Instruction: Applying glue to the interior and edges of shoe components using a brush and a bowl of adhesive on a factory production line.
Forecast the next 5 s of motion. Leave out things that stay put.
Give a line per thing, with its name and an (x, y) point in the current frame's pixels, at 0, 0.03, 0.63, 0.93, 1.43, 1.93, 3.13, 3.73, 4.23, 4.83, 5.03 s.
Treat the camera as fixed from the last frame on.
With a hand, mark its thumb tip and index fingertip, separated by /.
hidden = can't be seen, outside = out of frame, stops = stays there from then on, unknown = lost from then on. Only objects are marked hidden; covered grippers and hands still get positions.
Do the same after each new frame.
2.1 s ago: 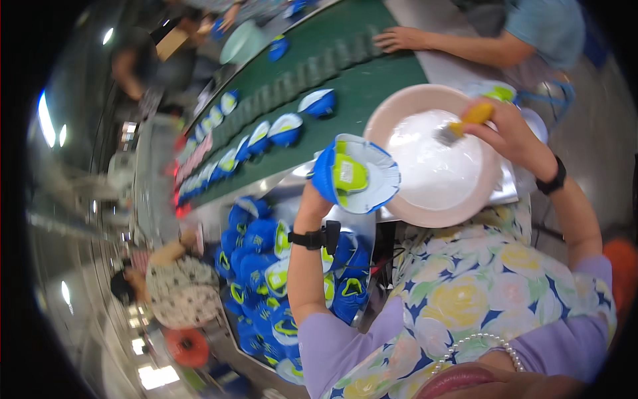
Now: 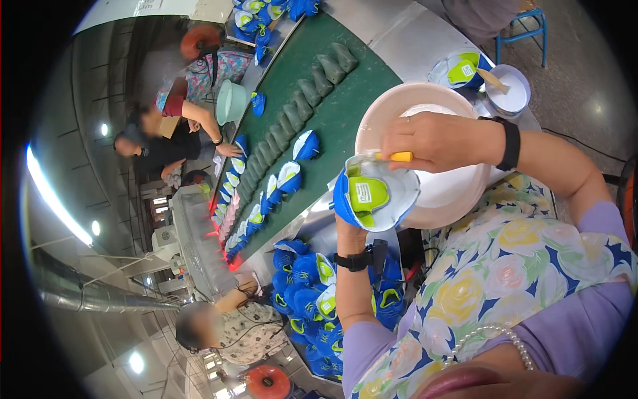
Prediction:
yellow-handled glue brush: (393, 157) (393, 157) (412, 132) (434, 134) (448, 131) (454, 133) (450, 137) (457, 145) (448, 184) (416, 105) (404, 115)
blue shoe upper with green tongue: (375, 193) (372, 193) (311, 168) (308, 137) (308, 151) stops
blue shoe upper with green tongue: (306, 146) (306, 146) (306, 146) (306, 146) (296, 157) (291, 178) stops
blue shoe upper with green tongue: hidden hidden hidden hidden hidden hidden (317, 225) (368, 229) (351, 223) (369, 185) (374, 179)
left hand: (344, 182)/(353, 167) (341, 183)/(350, 167) (320, 170)/(320, 164) (324, 135)/(314, 134) (311, 156)/(307, 154) (321, 137)/(321, 143) (309, 241)/(313, 239) (360, 238)/(351, 221) (341, 229)/(336, 217) (357, 200)/(348, 181) (367, 193)/(355, 172)
right hand: (396, 167)/(393, 153) (397, 169)/(393, 155) (408, 128)/(415, 123) (430, 124)/(435, 121) (444, 120)/(450, 117) (451, 122)/(455, 118) (446, 118)/(450, 119) (453, 137)/(453, 130) (451, 191)/(447, 182) (418, 114)/(415, 100) (405, 130)/(409, 112)

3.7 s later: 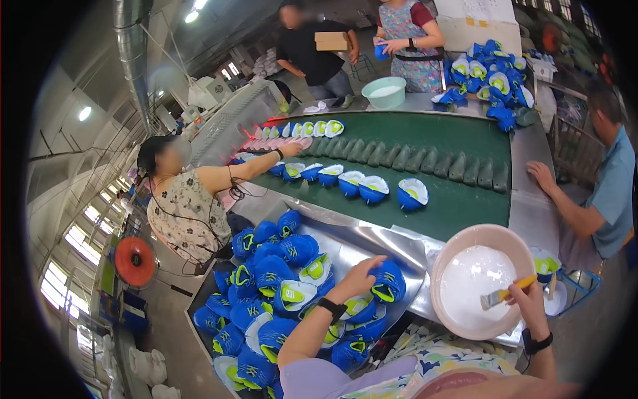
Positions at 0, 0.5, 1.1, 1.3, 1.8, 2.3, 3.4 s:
yellow-handled glue brush: (508, 292) (480, 308) (535, 252) (531, 250) (516, 261) (516, 279) (519, 253)
blue shoe upper with green tongue: (387, 280) (386, 264) (430, 258) (441, 258) (463, 246) (447, 279) (454, 260)
left hand: (373, 279)/(383, 263) (375, 260)/(384, 249) (416, 257)/(422, 240) (432, 261)/(436, 241) (450, 251)/(447, 226) (448, 259)/(457, 274) (443, 246)/(447, 237)
right hand: (513, 286)/(514, 283) (478, 314)/(480, 306) (532, 257)/(535, 249) (526, 256)/(532, 251) (515, 257)/(515, 259) (510, 287)/(513, 275) (515, 260)/(520, 256)

